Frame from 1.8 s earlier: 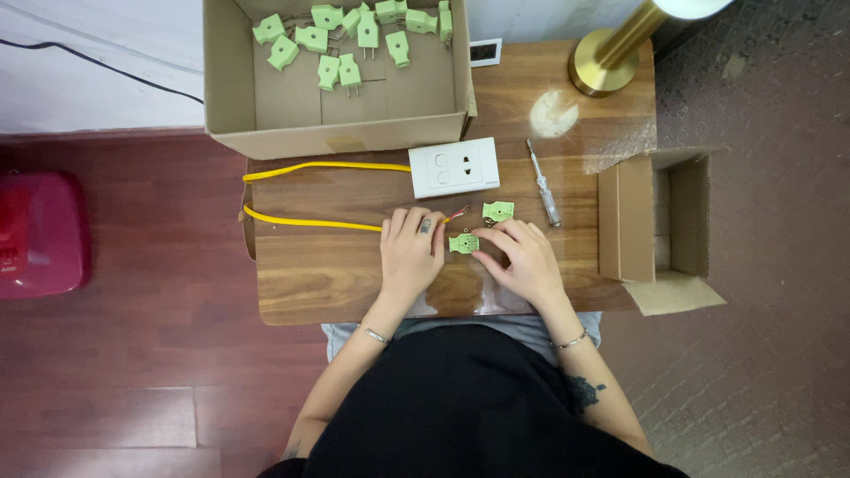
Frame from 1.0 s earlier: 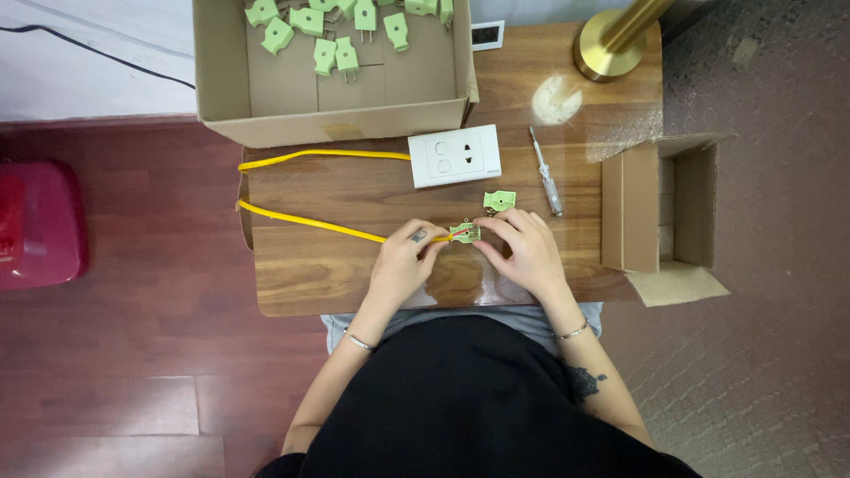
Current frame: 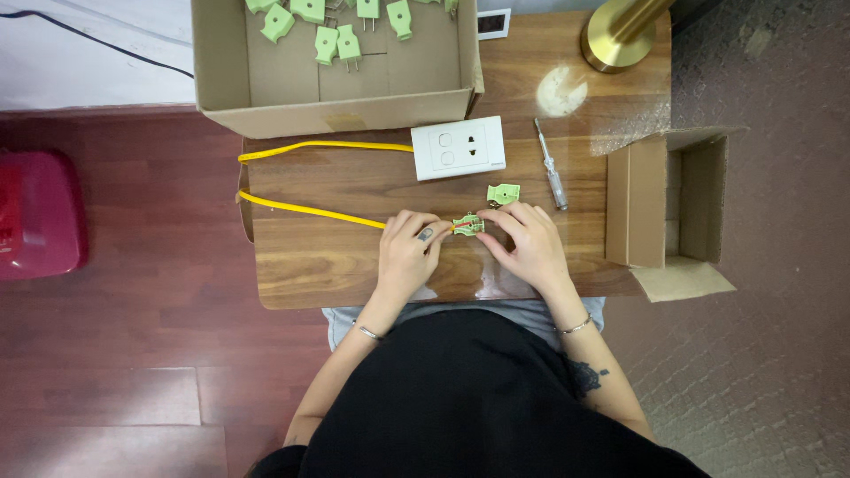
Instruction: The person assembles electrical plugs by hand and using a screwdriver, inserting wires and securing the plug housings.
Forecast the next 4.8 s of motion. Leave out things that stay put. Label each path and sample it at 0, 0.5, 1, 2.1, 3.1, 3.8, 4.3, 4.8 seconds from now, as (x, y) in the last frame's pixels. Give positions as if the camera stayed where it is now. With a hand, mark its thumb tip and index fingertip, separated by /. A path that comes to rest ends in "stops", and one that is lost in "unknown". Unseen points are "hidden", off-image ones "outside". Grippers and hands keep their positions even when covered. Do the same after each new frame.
right hand: (480, 234)/(479, 216) (482, 233)/(482, 216) (504, 215)/(501, 213) (494, 226)/(494, 223) (487, 232)/(484, 229) (503, 215)/(493, 211) (505, 213)/(502, 211) (503, 217)/(502, 215)

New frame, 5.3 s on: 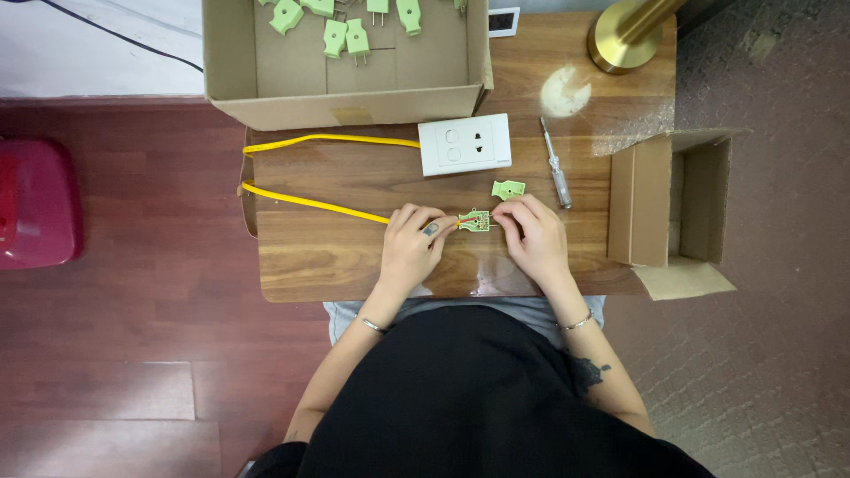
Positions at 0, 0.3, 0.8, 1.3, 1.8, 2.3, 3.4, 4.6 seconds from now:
right hand: (496, 215)/(495, 215) (496, 213)/(494, 214) (499, 216)/(492, 217) (491, 218)/(489, 215) (487, 223)/(486, 216) (488, 221)/(487, 215) (508, 207)/(511, 186) (596, 271)/(587, 270)

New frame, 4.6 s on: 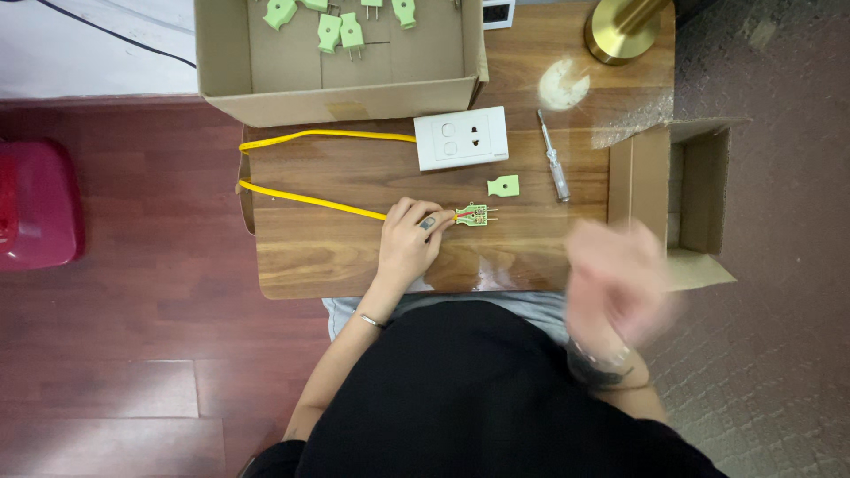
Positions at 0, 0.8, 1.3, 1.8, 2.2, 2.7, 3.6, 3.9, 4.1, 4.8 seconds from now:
green plug housing cover: (503, 186) (503, 186) (503, 186) (503, 186) (504, 186) (496, 192) (472, 214) (473, 215) (472, 216) (471, 222)
left hand: (450, 217)/(453, 215) (449, 219)/(453, 216) (451, 219)/(453, 216) (452, 217)/(454, 216) (450, 217)/(453, 216) (451, 217)/(454, 216) (451, 218)/(455, 215) (451, 219)/(455, 216) (452, 223)/(454, 217) (468, 233)/(469, 216)
right hand: (595, 264)/(585, 263) (693, 435)/(659, 421) (699, 469)/(662, 445) (513, 223)/(500, 202) (509, 198)/(512, 168) (497, 205)/(501, 180) (477, 225)/(474, 203) (476, 225)/(474, 205) (477, 226)/(474, 207) (479, 229)/(479, 217)

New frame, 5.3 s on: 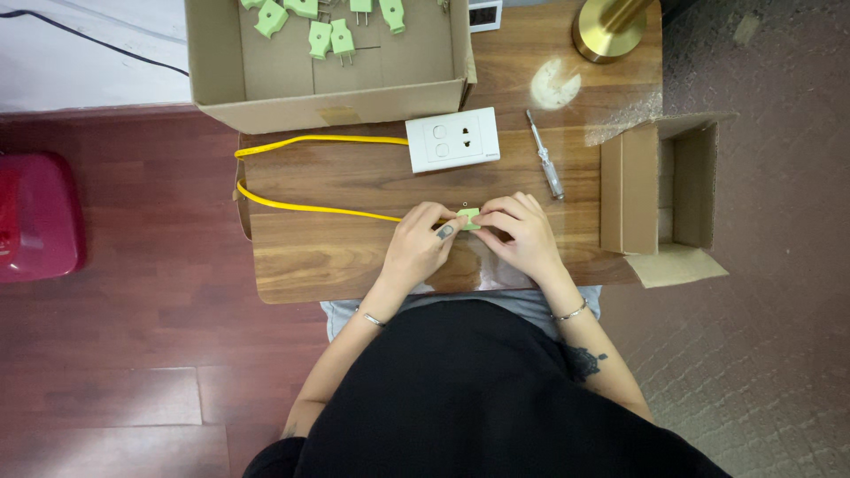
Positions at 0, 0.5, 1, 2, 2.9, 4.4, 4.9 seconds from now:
left hand: (458, 224)/(458, 226) (456, 230)/(455, 232) (459, 234)/(458, 232) (460, 206)/(456, 214) (458, 223)/(458, 216) (458, 232)/(462, 226) (456, 234)/(460, 227)

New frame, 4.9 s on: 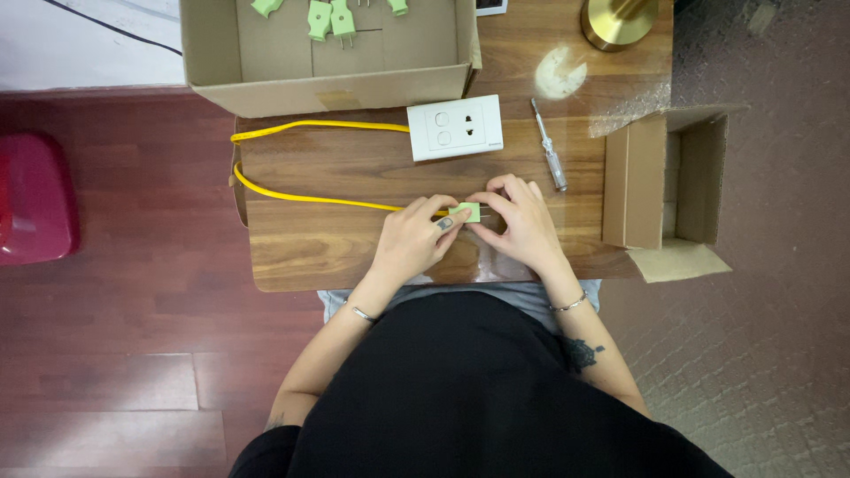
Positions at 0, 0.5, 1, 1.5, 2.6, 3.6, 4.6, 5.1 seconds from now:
green plug housing base: (466, 212) (469, 218) (464, 208) (467, 187) (467, 188) (465, 188) (463, 183) (462, 182)
green plug housing cover: hidden hidden (467, 211) (467, 186) (467, 187) (468, 189) (463, 182) (462, 180)
clear-handled screwdriver: (547, 146) (547, 146) (547, 146) (547, 146) (547, 146) (547, 146) (551, 154) (549, 193)
metal plug prong: (485, 206) (487, 216) (486, 199) (482, 174) (481, 174) (481, 176) (479, 168) (477, 166)
metal plug prong: (485, 216) (487, 224) (481, 196) (475, 168) (476, 168) (479, 172) (471, 163) (468, 161)
left hand: (456, 225)/(461, 218) (457, 224)/(460, 223) (461, 222)/(463, 207) (465, 200)/(463, 191) (466, 200)/(463, 192) (469, 204)/(464, 194) (462, 195)/(461, 183) (461, 194)/(461, 183)
right hand: (470, 225)/(470, 201) (469, 233)/(473, 209) (471, 225)/(477, 186) (488, 194)/(487, 192) (485, 195)/(487, 195) (472, 191)/(481, 188) (551, 166)/(562, 165) (553, 201)/(561, 194)

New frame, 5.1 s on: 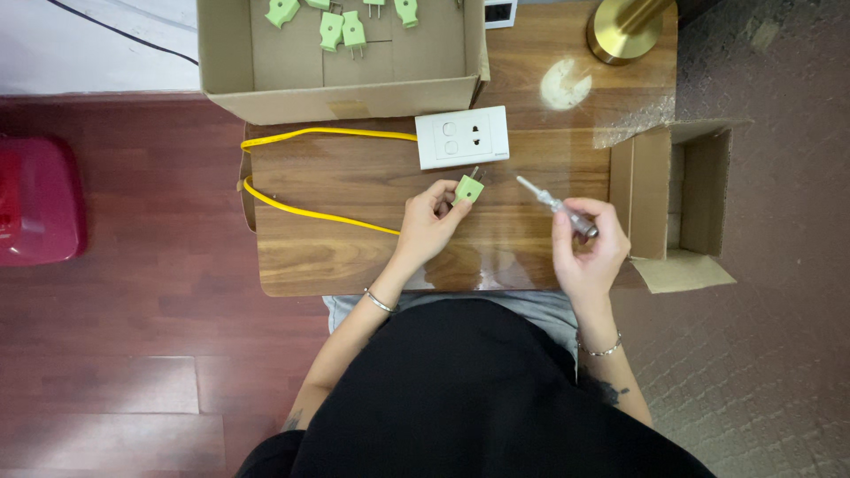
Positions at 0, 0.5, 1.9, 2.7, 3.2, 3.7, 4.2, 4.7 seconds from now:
clear-handled screwdriver: (554, 204) (510, 220) stops
right hand: (558, 212)/(565, 205) (520, 228)/(523, 224) (509, 229)/(516, 215) (514, 229)/(514, 216) (510, 229)/(516, 208) (514, 229)/(519, 209) (514, 235)/(519, 223) (509, 228)/(517, 219)

